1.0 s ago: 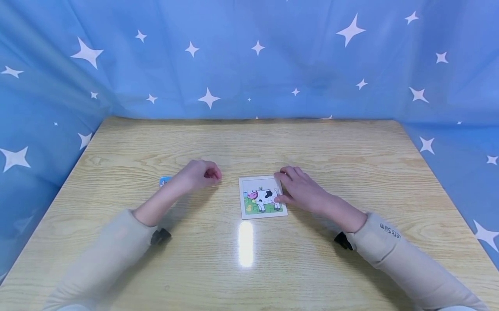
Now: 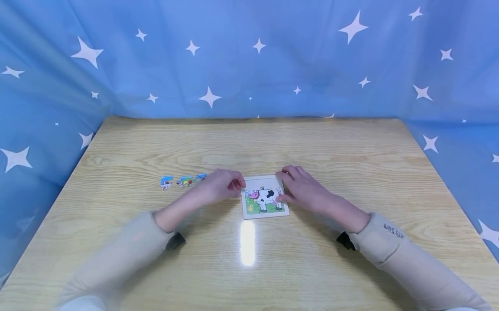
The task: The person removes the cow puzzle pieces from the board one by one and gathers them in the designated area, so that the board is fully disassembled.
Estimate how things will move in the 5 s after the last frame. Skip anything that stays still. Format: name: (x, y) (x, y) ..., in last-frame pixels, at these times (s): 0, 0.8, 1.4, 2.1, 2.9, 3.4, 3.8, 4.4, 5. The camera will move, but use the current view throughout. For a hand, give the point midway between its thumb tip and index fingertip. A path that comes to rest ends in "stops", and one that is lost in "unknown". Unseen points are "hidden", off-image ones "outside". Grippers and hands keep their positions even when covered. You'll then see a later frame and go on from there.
pink cow face puzzle piece: (253, 195) (253, 195) (253, 195) (253, 195) hidden hidden hidden (253, 198) (239, 202)
left hand: (247, 193) (255, 199) (255, 199) (256, 200) (262, 200) (262, 200) (261, 198) (259, 198) (248, 202)
right hand: (282, 187) (282, 188) (276, 195) stops

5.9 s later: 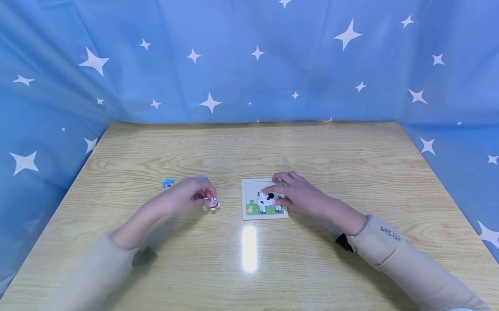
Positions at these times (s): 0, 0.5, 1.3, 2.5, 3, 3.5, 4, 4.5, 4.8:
pink cow face puzzle piece: (211, 204) (199, 206) (178, 205) (164, 201) stops
left hand: (218, 203) (205, 205) (183, 203) (165, 198) (166, 196) (166, 192) (175, 191) (191, 197) (199, 196)

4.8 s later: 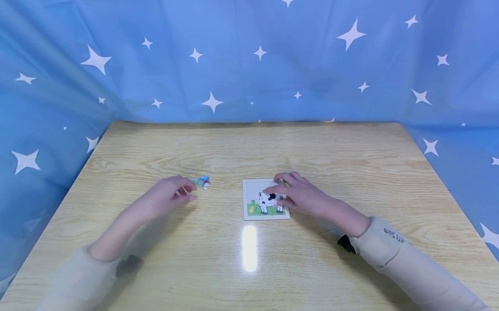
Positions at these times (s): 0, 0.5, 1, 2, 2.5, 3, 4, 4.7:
left hand: (200, 197) (215, 198) (226, 200) (246, 198) (257, 196) (263, 197) (269, 200) (268, 201)

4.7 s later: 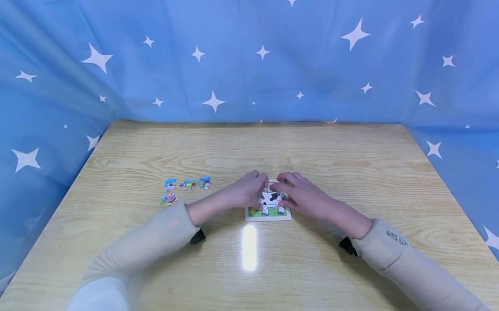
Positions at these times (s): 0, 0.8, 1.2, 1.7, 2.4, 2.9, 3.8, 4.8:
white spotted cow torso puzzle piece: (266, 197) (266, 196) (264, 197) (258, 197) (240, 196) (228, 198) (208, 200) (189, 199)
left hand: (269, 201) (270, 197) (267, 191) (260, 189) (242, 188) (231, 189) (212, 192) (193, 192)

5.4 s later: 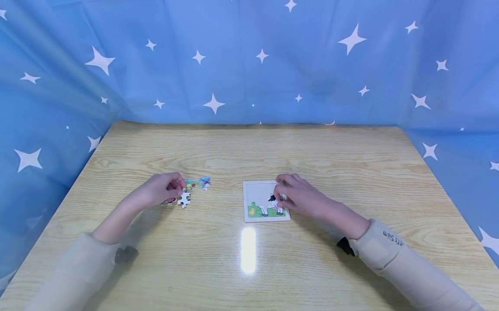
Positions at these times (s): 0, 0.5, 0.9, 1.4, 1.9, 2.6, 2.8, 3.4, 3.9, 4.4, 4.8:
left hand: (189, 193) (187, 194) (187, 191) (196, 192) (212, 200) (229, 202) (234, 202) (250, 201) (261, 201) (266, 204) (269, 203)

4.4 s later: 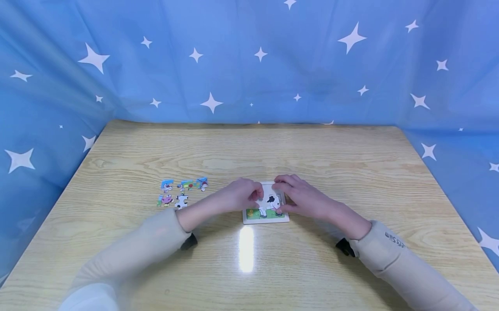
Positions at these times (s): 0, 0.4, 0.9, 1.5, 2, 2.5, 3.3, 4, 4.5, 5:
black-patched cow rump puzzle piece: (274, 200) (274, 200) (274, 200) (274, 200) (275, 199) (275, 201) (265, 204) (253, 207) (240, 206) (229, 204)
left hand: (264, 205) (268, 204) (271, 204) (274, 202) (275, 198) (278, 197) (269, 199) (257, 203) (245, 202) (233, 200)

